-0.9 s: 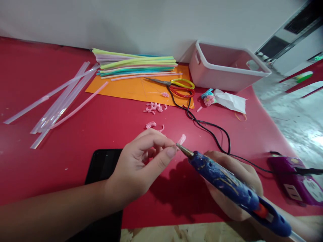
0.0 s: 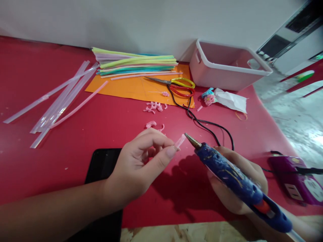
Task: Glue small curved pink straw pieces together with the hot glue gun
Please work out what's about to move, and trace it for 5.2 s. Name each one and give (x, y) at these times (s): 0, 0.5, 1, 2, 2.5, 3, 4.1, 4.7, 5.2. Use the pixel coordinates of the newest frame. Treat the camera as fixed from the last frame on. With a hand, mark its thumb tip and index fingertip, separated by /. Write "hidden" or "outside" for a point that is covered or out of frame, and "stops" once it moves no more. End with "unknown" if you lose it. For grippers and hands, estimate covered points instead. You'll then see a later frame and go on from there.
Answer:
blue hot glue gun: (237, 182) (233, 184) (231, 190) (237, 185) (233, 181) (233, 182) (229, 186) (230, 187) (226, 190)
right hand: (208, 170)/(210, 173) (206, 170)/(206, 173) (208, 173)/(204, 175) (209, 168)/(211, 174) (209, 170)/(213, 174) (208, 169)/(210, 172) (209, 172)/(207, 173) (210, 172)/(206, 169) (207, 174)/(203, 171)

